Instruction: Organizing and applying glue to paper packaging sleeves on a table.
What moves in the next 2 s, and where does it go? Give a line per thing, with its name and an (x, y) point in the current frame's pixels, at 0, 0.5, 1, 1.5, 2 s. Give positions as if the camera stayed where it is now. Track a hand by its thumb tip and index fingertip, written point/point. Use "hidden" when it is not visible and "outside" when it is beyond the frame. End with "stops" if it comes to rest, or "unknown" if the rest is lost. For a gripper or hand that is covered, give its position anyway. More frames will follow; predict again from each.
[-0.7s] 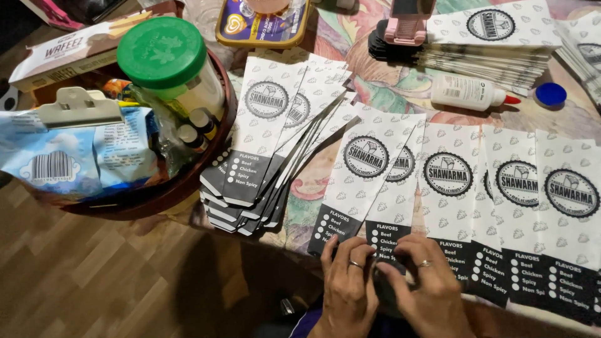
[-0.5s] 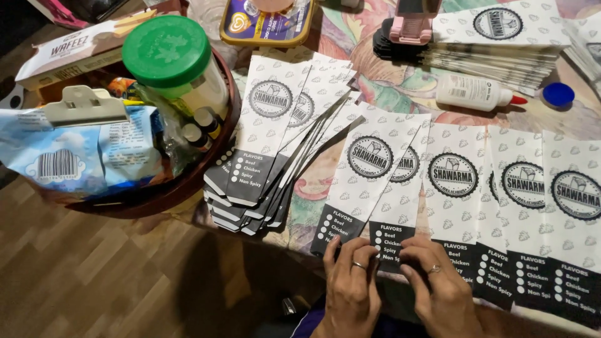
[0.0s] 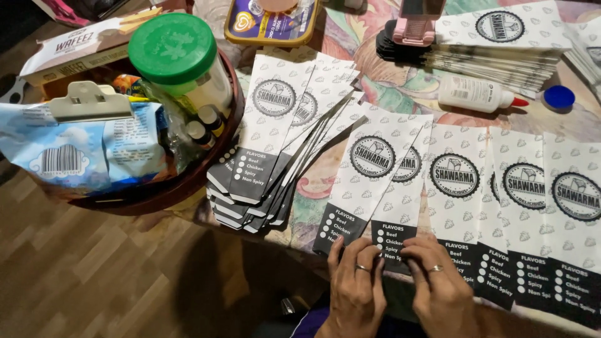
white and black shawarma paper sleeve: (363, 181) (363, 181) (372, 182) stops
left hand: (377, 257)/(379, 251) (377, 280)/(383, 264) (332, 278)/(341, 245) (338, 262)/(346, 246) (340, 262)/(344, 251)
right hand: (409, 260)/(403, 252) (427, 270)/(412, 255) (436, 253)/(423, 247) (368, 275)/(367, 262) (377, 276)/(371, 263)

